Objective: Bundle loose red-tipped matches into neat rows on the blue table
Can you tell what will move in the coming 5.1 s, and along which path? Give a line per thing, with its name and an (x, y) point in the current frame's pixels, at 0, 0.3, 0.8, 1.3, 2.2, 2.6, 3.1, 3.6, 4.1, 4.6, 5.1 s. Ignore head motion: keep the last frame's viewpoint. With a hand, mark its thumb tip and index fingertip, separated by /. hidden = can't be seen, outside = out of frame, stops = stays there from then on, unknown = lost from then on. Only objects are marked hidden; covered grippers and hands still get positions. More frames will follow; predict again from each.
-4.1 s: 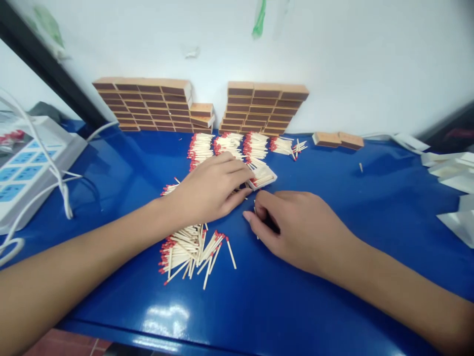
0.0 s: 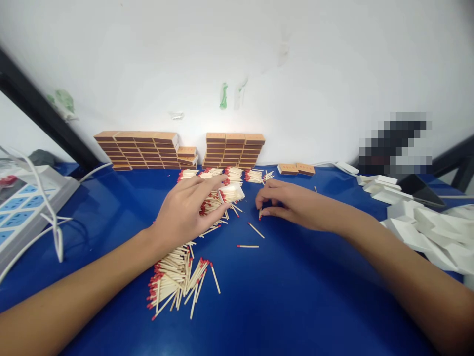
white matchbox tray with matches: (233, 194) (232, 195) (242, 206) (232, 195) (240, 206) (224, 183) (225, 186) (238, 200) (224, 183) (224, 183) (233, 199)
red-tipped match: (256, 230) (256, 230) (256, 230) (243, 235) hidden hidden hidden hidden hidden hidden hidden
pair of red-tipped matches: (261, 212) (257, 209) (244, 203) hidden hidden hidden hidden hidden hidden hidden hidden
left hand: (229, 204)/(229, 177) (228, 206)/(229, 176) (236, 217)/(239, 187) (229, 205)/(228, 176) (234, 214)/(239, 186) (220, 192)/(215, 169) (222, 197)/(219, 170) (232, 210)/(234, 181) (221, 192)/(214, 168) (221, 193)/(216, 168) (229, 210)/(230, 178)
right hand: (263, 210)/(261, 212) (261, 204)/(267, 209) (248, 201)/(250, 204) (249, 234)/(257, 239) (248, 204)/(246, 204) (228, 223)/(230, 217) (243, 211)/(245, 213) (250, 197)/(252, 198) (243, 211)/(238, 214) (236, 213)/(237, 214) (253, 199)/(254, 199)

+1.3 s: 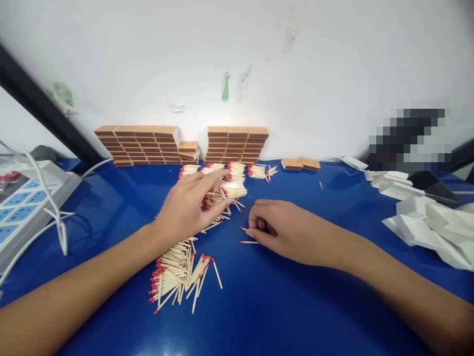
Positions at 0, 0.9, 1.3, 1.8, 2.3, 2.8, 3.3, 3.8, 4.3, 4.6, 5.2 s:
white matchbox tray with matches: (234, 190) (242, 201) (225, 178) (227, 181) (240, 195) (225, 178) (226, 178) (235, 194) (226, 181) (226, 183) (230, 186)
left hand: (230, 200)/(230, 171) (236, 210)/(241, 181) (221, 187)/(217, 163) (224, 192)/(221, 165) (234, 206)/(236, 175) (222, 187)/(216, 162) (223, 188)/(217, 163) (231, 206)/(232, 173) (224, 191)/(219, 163) (225, 192)/(220, 165) (229, 196)/(223, 168)
right hand: (251, 230)/(260, 235) (251, 199)/(249, 200) (230, 219)/(232, 213) (245, 206)/(247, 209) (252, 192)/(255, 194) (245, 207)/(240, 210) (238, 208)/(239, 210) (256, 195)/(257, 195) (257, 192)/(252, 191) (250, 200)/(251, 200) (259, 202)/(253, 207)

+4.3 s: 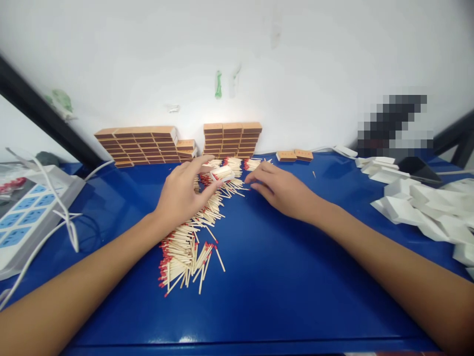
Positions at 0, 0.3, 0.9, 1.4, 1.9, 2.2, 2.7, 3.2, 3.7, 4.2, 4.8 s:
white matchbox tray with matches: (223, 174) (223, 176) (227, 179) (228, 182) (228, 181) (229, 182) (229, 183) (236, 192) (237, 193) (223, 172) (222, 171)
pair of red-tipped matches: hidden hidden (242, 204) (242, 204) (242, 204) (240, 206) (246, 205) (239, 194) hidden hidden hidden
left hand: (222, 184)/(215, 158) (222, 184)/(217, 160) (227, 188)/(220, 161) (226, 190)/(223, 163) (227, 191)/(224, 164) (228, 191)/(225, 164) (227, 191)/(223, 164) (234, 202)/(234, 172) (236, 204)/(236, 173) (223, 181)/(215, 158) (222, 180)/(214, 158)
right hand: (253, 183)/(248, 183) (247, 191)/(248, 191) (255, 193)/(250, 198) (256, 188)/(244, 191) (260, 187)/(263, 191) (247, 205)/(249, 208) (253, 199)/(258, 202) (247, 192)/(249, 193) (247, 194)/(246, 194) (248, 192)/(246, 191) (235, 215)/(235, 211)

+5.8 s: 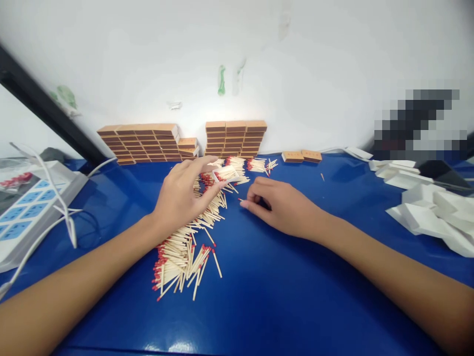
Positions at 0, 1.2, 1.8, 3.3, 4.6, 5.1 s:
white matchbox tray with matches: (226, 174) (240, 194) (237, 197) (233, 193) (232, 193) (239, 206)
left hand: (224, 185)/(219, 160) (239, 208)/(237, 174) (234, 206)/(235, 180) (231, 202)/(233, 175) (230, 203)/(232, 174) (236, 214)/(241, 183)
right hand: (245, 201)/(254, 205) (248, 193)/(247, 193) (218, 257)/(232, 240) (246, 212)/(249, 218) (249, 204)/(255, 206) (245, 202)/(249, 203)

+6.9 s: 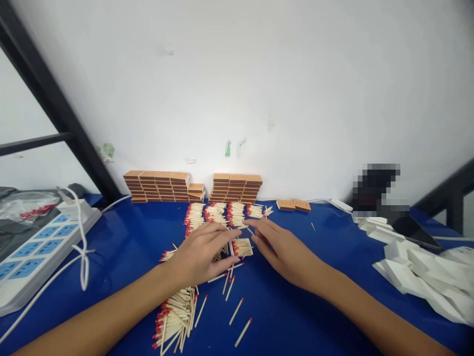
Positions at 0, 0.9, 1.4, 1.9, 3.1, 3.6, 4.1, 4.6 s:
white matchbox tray with matches: (241, 248) (242, 239) (238, 230) (241, 231) (245, 245) (244, 244) (238, 230) (234, 228)
left hand: (237, 257)/(241, 233) (237, 253)/(239, 219) (231, 240)/(234, 217) (232, 245)/(236, 232) (238, 256)/(244, 237) (237, 255)/(244, 235) (232, 242)/(234, 230) (229, 238)/(231, 221)
right hand: (256, 236)/(243, 226) (247, 233)/(243, 237) (248, 256)/(243, 256) (243, 262)/(243, 263) (247, 247)/(246, 244) (250, 242)/(250, 243) (283, 209)/(279, 201) (282, 215)/(279, 206)

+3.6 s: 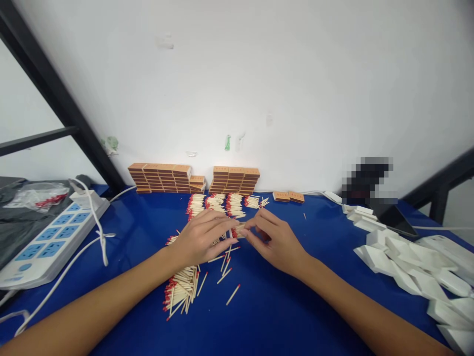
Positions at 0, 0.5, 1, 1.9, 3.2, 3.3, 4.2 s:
white matchbox tray with matches: (240, 232) (235, 220) (231, 218) (234, 217) hidden hidden hidden
orange matchbox sleeve: (281, 196) (278, 196) (280, 203) (250, 216) (230, 213) (216, 191) (203, 174)
left hand: (233, 241)/(240, 224) (229, 231)/(232, 220) (227, 227)/(229, 212) (229, 228)/(230, 211) (222, 220)/(226, 205) (211, 202)/(213, 188) (203, 185)/(208, 173)
right hand: (245, 231)/(246, 231) (278, 202)/(275, 194) (276, 207)/(274, 198) (252, 224)/(244, 208) (246, 231)/(234, 214) (247, 227)/(237, 211) (248, 231)/(240, 227)

